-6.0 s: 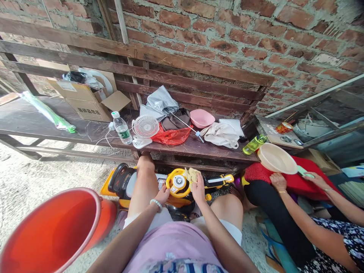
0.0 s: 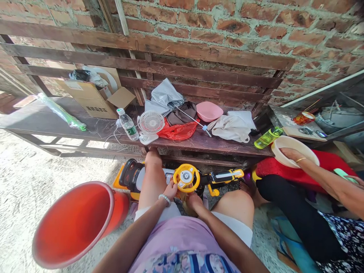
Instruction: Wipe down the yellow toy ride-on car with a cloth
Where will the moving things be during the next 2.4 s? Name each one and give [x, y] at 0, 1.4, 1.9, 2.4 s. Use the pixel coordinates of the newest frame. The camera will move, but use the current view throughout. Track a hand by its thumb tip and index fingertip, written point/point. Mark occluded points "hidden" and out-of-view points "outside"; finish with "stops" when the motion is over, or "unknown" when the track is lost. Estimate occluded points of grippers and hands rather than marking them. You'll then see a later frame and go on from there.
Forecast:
pale yellow cloth: hidden [184, 163] [192, 168] [192, 166]
right hand: [186, 195]/[188, 191] [186, 164]/[186, 164] [191, 172]/[190, 171] [192, 169]/[190, 168]

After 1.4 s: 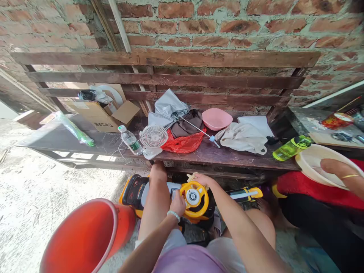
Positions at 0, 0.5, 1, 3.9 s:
pale yellow cloth: [191, 178] [199, 183] [200, 182] [241, 210]
right hand: [193, 180]/[193, 180] [198, 189]/[197, 187] [200, 186]/[198, 184] [242, 210]/[244, 195]

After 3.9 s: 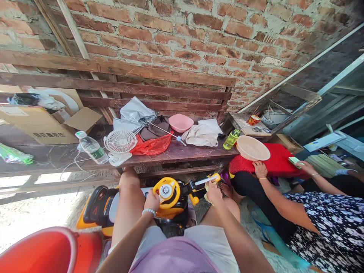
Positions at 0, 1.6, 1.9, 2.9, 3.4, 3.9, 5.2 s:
pale yellow cloth: [208, 194] [207, 192] [203, 196] [218, 186] [218, 184] [217, 185] [197, 188]
right hand: [208, 194]/[209, 182] [199, 188]/[199, 188] [201, 188]/[195, 186] [220, 179]/[219, 175] [220, 177]/[219, 177] [218, 181]/[218, 177] [194, 177]/[194, 182]

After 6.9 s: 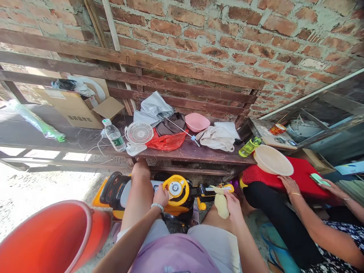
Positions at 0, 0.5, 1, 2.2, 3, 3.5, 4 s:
pale yellow cloth: [229, 194] [243, 194] [201, 197] hidden [223, 200] [209, 198] [211, 204]

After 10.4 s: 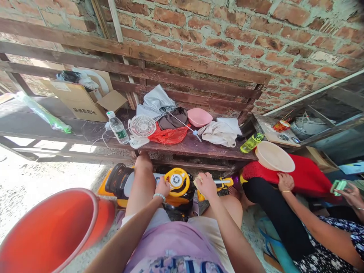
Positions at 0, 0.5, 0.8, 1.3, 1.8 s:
pale yellow cloth: [198, 184] [197, 170] [164, 177] [178, 169] [185, 177]
right hand: [198, 179]/[198, 175] [197, 164]/[199, 158] [163, 179]/[161, 176] [181, 171]/[181, 167] [185, 185]/[184, 178]

